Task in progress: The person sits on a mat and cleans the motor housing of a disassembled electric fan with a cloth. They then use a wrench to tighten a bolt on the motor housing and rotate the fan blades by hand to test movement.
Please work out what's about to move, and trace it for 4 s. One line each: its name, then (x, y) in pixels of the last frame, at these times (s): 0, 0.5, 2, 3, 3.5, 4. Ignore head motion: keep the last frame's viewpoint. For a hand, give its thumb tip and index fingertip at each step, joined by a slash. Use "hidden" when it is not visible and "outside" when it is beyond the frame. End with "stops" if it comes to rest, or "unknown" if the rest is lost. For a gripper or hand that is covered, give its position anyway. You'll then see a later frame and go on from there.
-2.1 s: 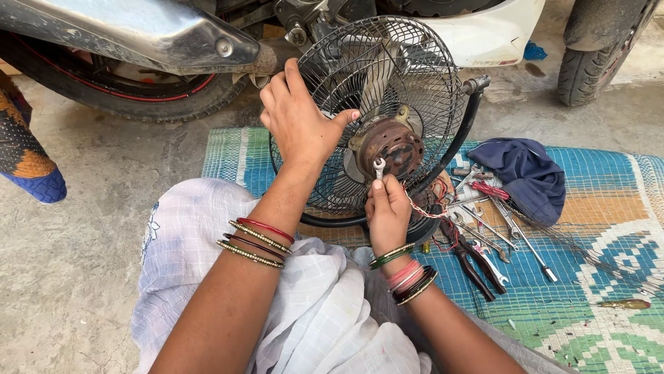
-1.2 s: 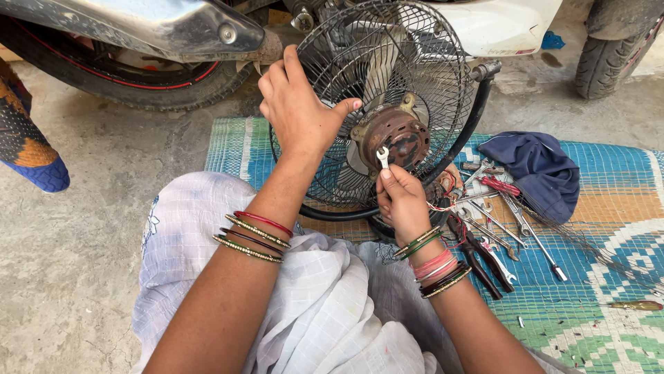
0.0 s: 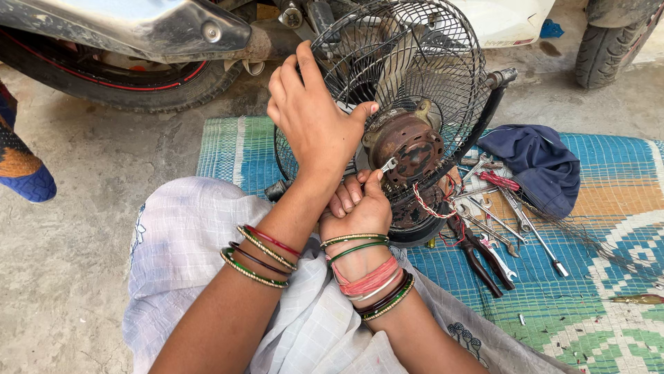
left hand: (372, 107)/(303, 45) (367, 108)/(297, 45) (354, 113)/(281, 49) stops
right hand: (382, 169)/(362, 179) (375, 174)/(359, 186) (383, 183)/(368, 202) (394, 173)/(405, 186) (393, 171)/(406, 183) (394, 171)/(407, 193)

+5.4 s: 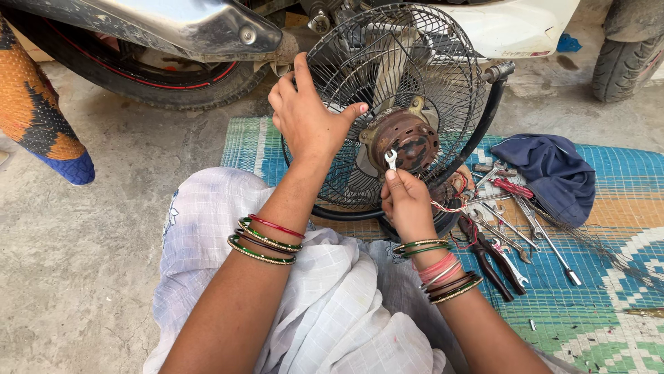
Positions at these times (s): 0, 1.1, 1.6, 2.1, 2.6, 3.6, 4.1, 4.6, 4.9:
black wire-cage electric fan: (391, 114) (396, 116) (404, 118) (390, 114) stops
small silver open-end wrench: (392, 166) (388, 169) (394, 171) (420, 154) (427, 147) (430, 142) (426, 143) stops
left hand: (362, 111)/(298, 53) (370, 108)/(309, 47) (380, 111)/(320, 49) (360, 109)/(299, 50) (360, 111)/(297, 53) (361, 112)/(299, 52) (362, 110)/(299, 52) (362, 111)/(304, 52) (364, 111)/(305, 51)
right hand: (391, 172)/(386, 194) (387, 174)/(376, 193) (392, 173)/(373, 188) (412, 161)/(401, 181) (425, 151)/(428, 178) (429, 144)/(431, 170) (427, 145)/(423, 170) (422, 148)/(410, 165) (418, 139)/(408, 151)

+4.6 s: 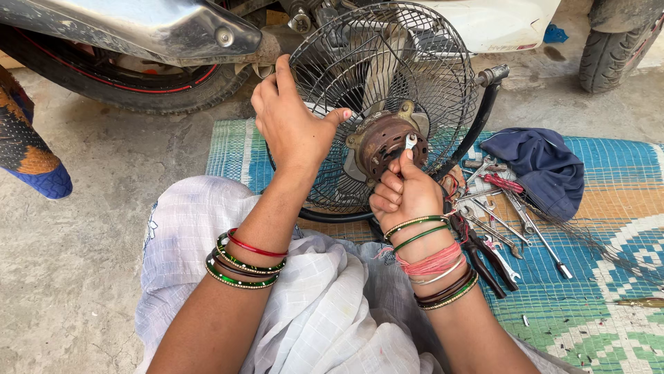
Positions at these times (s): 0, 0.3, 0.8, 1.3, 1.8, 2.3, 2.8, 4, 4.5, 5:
small silver open-end wrench: (409, 149) (407, 144) (411, 146) (407, 149) (417, 144) (414, 141) (407, 143) (407, 137) (413, 141) (417, 138)
left hand: (346, 114)/(281, 55) (348, 114)/(282, 54) (346, 117)/(280, 57) (345, 116)/(278, 55) (344, 115)/(275, 56) (346, 115)/(273, 60) stops
right hand: (409, 150)/(397, 168) (405, 141)/(394, 154) (411, 142)/(404, 161) (407, 153)/(396, 174) (415, 150)/(416, 175) (410, 147)/(407, 170) (406, 147)/(398, 169) (403, 141)/(396, 165) (412, 149)/(417, 174) (416, 146)/(425, 165)

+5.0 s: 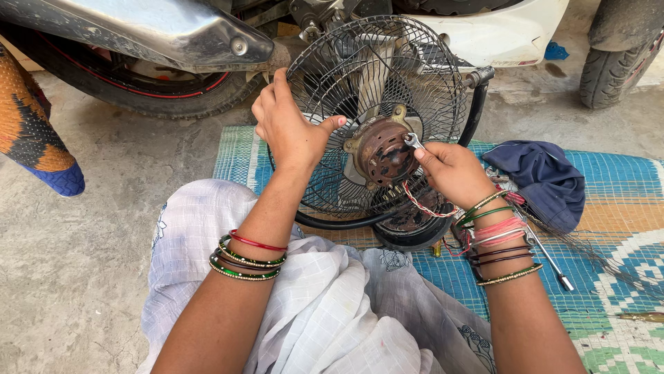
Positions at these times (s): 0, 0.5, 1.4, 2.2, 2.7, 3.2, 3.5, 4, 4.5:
small silver open-end wrench: (418, 146) (417, 148) (389, 161) (426, 172) (425, 164) stops
right hand: (417, 154)/(425, 172) (417, 154)/(425, 173) (386, 158)/(375, 177) (428, 175)/(423, 197) (425, 167)/(428, 192) (427, 165)/(432, 187) (428, 164)/(434, 187) (428, 164)/(432, 185) (425, 165)/(419, 187)

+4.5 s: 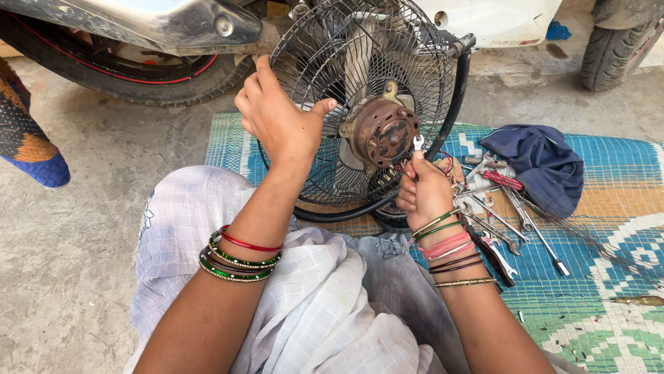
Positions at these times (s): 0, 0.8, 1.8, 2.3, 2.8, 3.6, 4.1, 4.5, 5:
small silver open-end wrench: (417, 150) (414, 147) (413, 150) (407, 149) (410, 155) (403, 152) (401, 157) (361, 158) (422, 162)
right hand: (419, 152)/(413, 175) (412, 148)/(407, 170) (414, 151)/(408, 174) (407, 149)/(401, 172) (413, 152)/(399, 167) (399, 154)/(391, 155) (395, 159)/(386, 164) (361, 174)/(348, 182) (427, 165)/(427, 183)

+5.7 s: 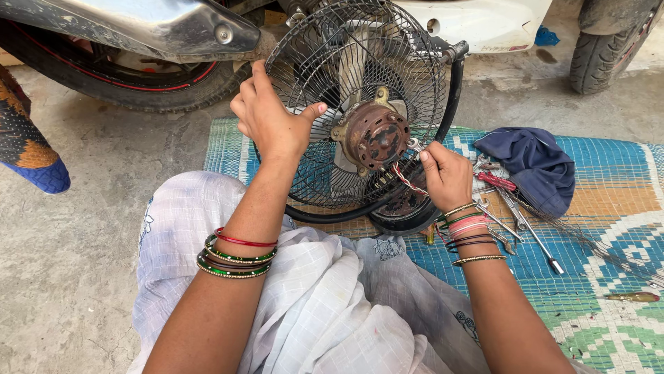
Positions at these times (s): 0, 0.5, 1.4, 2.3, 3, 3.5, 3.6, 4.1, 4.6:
small silver open-end wrench: (420, 150) (414, 153) (422, 148) (416, 150) (409, 153) (408, 153) (410, 153) (409, 159) (414, 178)
right hand: (421, 152)/(432, 163) (415, 157)/(407, 176) (423, 150)/(432, 164) (420, 153)/(420, 172) (415, 156)/(403, 172) (411, 156)/(403, 171) (413, 157)/(401, 175) (408, 163)/(395, 180) (413, 183)/(402, 196)

